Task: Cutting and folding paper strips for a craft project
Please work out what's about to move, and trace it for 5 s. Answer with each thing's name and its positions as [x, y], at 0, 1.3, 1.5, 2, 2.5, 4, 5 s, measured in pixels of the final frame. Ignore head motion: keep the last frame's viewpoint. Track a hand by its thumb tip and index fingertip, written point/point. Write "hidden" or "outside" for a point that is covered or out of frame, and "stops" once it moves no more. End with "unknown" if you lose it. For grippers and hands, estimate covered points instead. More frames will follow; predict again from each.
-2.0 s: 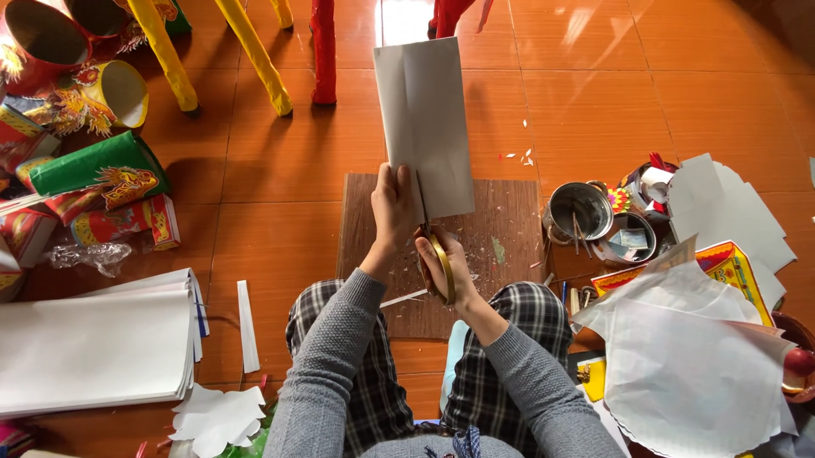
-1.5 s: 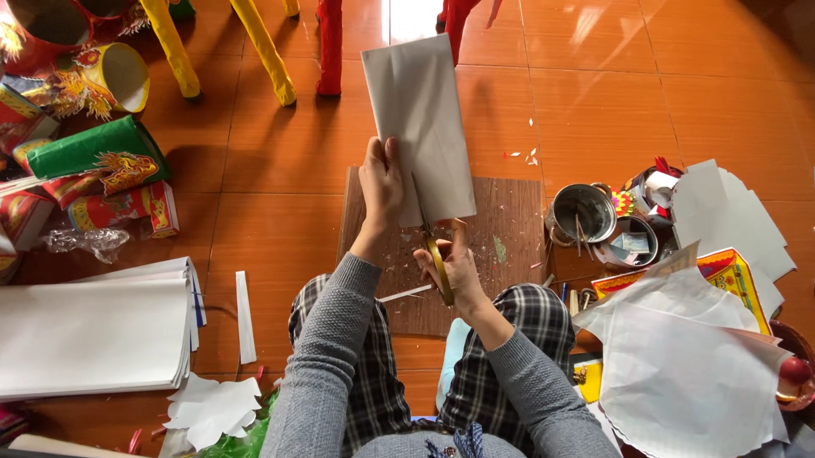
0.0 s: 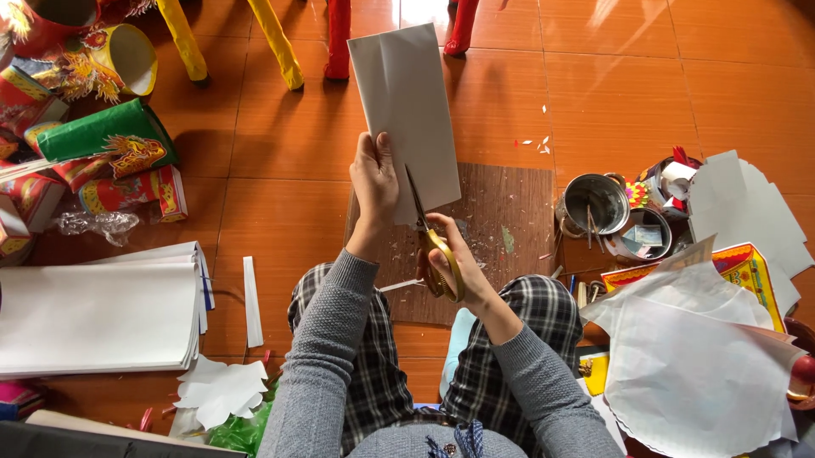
gold-handled scissors: [428, 234] [437, 234] [437, 233] [448, 228] [440, 236] [449, 227] [467, 217]
wide folded white paper sheet: [405, 121] [436, 146] [436, 151] [452, 160] [442, 161] [489, 196] [493, 210]
narrow folded white paper strip: hidden hidden hidden hidden hidden [442, 260] [430, 238]
left hand: [381, 135]/[384, 153] [399, 149]/[409, 169] [410, 158]/[405, 171] [424, 173]/[422, 190] [403, 150]/[405, 162] [456, 170]/[450, 168] [456, 201]/[458, 197]
right hand: [432, 254]/[422, 217] [435, 229]/[418, 227] [438, 219]/[422, 215] [455, 212]/[436, 225] [425, 231]/[419, 235] [437, 219]/[433, 221] [475, 210]/[444, 221]

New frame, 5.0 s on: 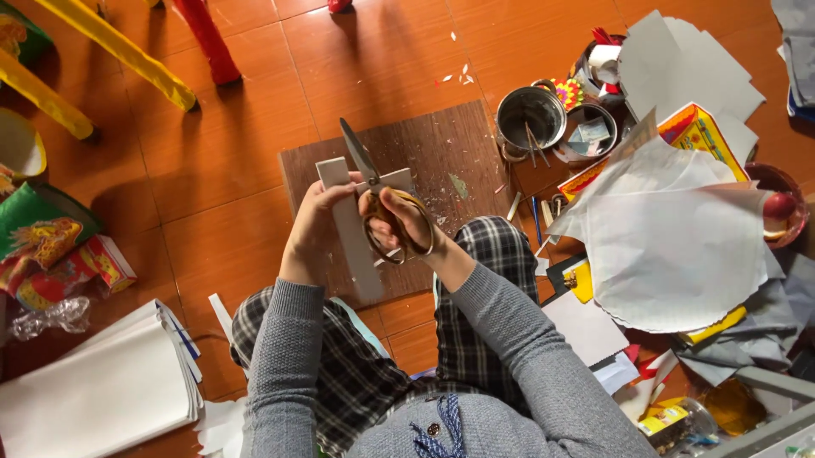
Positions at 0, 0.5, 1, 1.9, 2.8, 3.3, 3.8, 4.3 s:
gold-handled scissors: [379, 195] [398, 185] [386, 182] [349, 207] [388, 133] [345, 193] [334, 196] [326, 202]
wide folded white paper sheet: [393, 182] [304, 211] [101, 358] outside stops
narrow folded white paper strip: [350, 229] [289, 160] [239, 357] outside [269, 169] [213, 188] [211, 191] [189, 191]
left hand: [361, 182]/[365, 176] [303, 158]/[302, 157] [169, 371]/[170, 377] outside [368, 168]/[348, 145] [291, 141]/[279, 140] [295, 142]/[276, 141] [285, 144]/[278, 145]
right hand: [382, 185]/[360, 206] [394, 175]/[375, 193] [382, 169]/[373, 184] [337, 207]/[332, 207] [355, 165]/[365, 134] [328, 203]/[319, 181] [312, 195]/[314, 196] [309, 214]/[304, 210]

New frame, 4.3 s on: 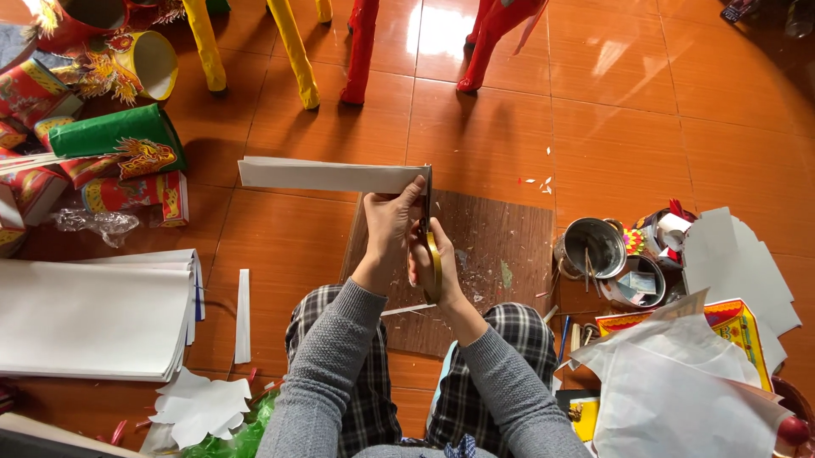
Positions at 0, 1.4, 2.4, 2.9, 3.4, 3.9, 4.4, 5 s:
gold-handled scissors: [429, 235] [421, 233] [412, 241] [403, 245] [409, 239] [406, 251] [416, 245] [413, 246]
narrow folded white paper strip: [334, 177] [338, 133] [371, 122] [374, 140] [385, 148] [378, 163] [396, 175] [396, 199]
left hand: [428, 176]/[418, 174] [422, 192]/[415, 197] [400, 187]/[390, 202] [393, 182]/[386, 194] [402, 188]/[393, 199] [387, 168]/[383, 178] [403, 179]/[399, 191] [400, 174]/[395, 184]
right hand: [410, 238]/[409, 233] [397, 243]/[401, 220] [394, 247]/[392, 240] [380, 246]/[381, 246] [384, 237]/[385, 236] [388, 256]/[385, 251] [399, 258]/[393, 246] [393, 254]/[393, 246]

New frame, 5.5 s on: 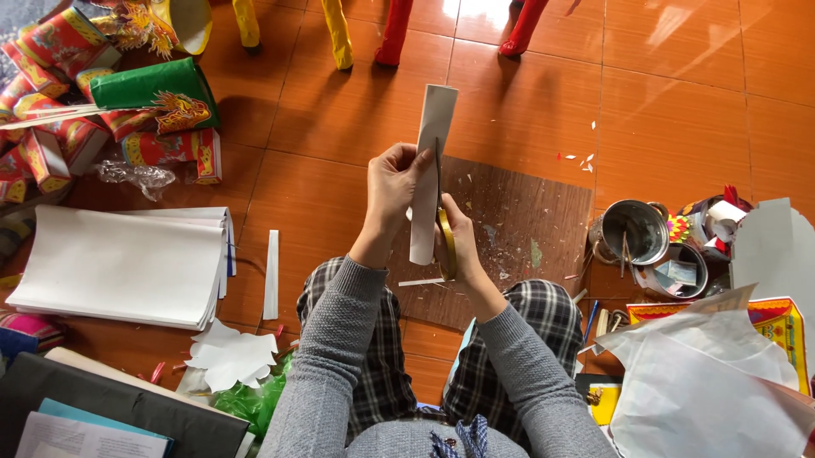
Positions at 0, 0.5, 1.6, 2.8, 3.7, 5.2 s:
gold-handled scissors: [442, 210] [449, 207] [456, 225] [495, 196] [426, 226] [384, 211]
narrow folded white paper strip: [430, 173] [439, 181] [419, 159] [454, 203] [389, 174] [263, 166]
left hand: [438, 147]/[432, 157] [453, 159]/[445, 167] [435, 155]/[424, 144] [472, 205]/[472, 188] [394, 143]/[384, 142] [244, 143]/[240, 144]
right hand: [422, 217]/[423, 206] [434, 218]/[431, 203] [437, 226]/[436, 220] [462, 201]/[485, 181] [414, 235]/[411, 227] [360, 217]/[365, 202]

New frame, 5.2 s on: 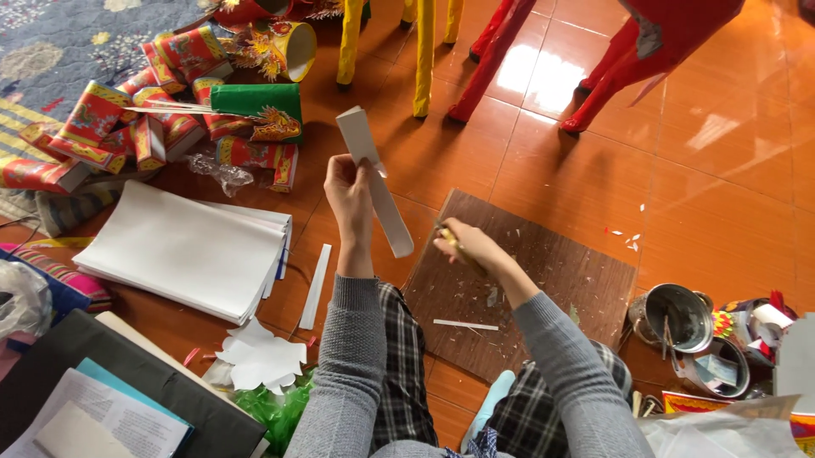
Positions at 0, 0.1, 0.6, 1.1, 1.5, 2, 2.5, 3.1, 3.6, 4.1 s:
gold-handled scissors: [456, 244] [472, 229] [472, 195] [418, 156] [474, 216] [512, 234] [522, 236] [514, 242] [511, 243] [467, 222]
narrow folded white paper strip: [376, 182] [392, 186] [436, 201] [403, 189] [432, 197] [498, 216] [506, 233] [497, 235] [481, 236] [440, 221]
bunch of thin white paper trimmings: hidden hidden [444, 239] [401, 236] [371, 234] stops
left hand: [366, 160]/[363, 160] [385, 163]/[381, 163] [452, 176]/[447, 174] [411, 157]/[407, 158] [438, 162]/[433, 166] [518, 185]/[508, 189] [525, 201]/[516, 204] [514, 187]/[508, 188] [504, 193]/[499, 192] [451, 168]/[448, 170]
right hand: [435, 245]/[438, 233] [453, 235]/[455, 225] [442, 203]/[459, 182] [397, 157]/[399, 145] [459, 215]/[455, 201] [497, 239]/[497, 223] [509, 231]/[504, 230] [495, 241]/[498, 239] [499, 244]/[492, 236] [449, 222]/[454, 219]

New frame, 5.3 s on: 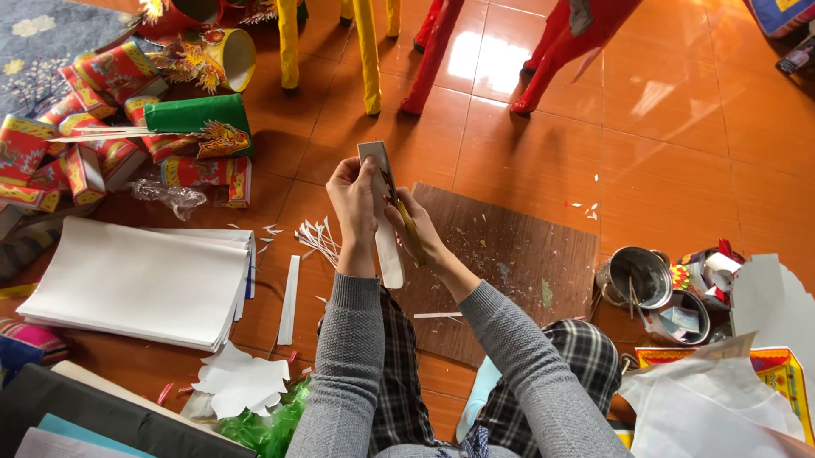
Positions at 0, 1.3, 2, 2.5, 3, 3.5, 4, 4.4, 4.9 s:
gold-handled scissors: [399, 207] [418, 195] [422, 212] [381, 218] [478, 205] [584, 214] [592, 219] [580, 215] [580, 216]
narrow folded white paper strip: [382, 216] [351, 208] [372, 207] [345, 224] [423, 232] [534, 266] [537, 263] [518, 262] [506, 271]
left hand: [375, 155]/[371, 159] [358, 154]/[361, 154] [387, 181]/[385, 185] [360, 198]/[358, 204] [454, 198]/[453, 192] [542, 215]/[538, 210] [553, 217]/[547, 214] [545, 224]/[549, 224] [535, 233]/[535, 231]
right hand: [386, 204]/[383, 202] [403, 210]/[407, 188] [411, 222]/[417, 207] [384, 226]/[373, 213] [461, 213]/[461, 196] [546, 215]/[567, 199] [558, 216]/[578, 204] [544, 217]/[566, 198] [553, 218]/[572, 200]

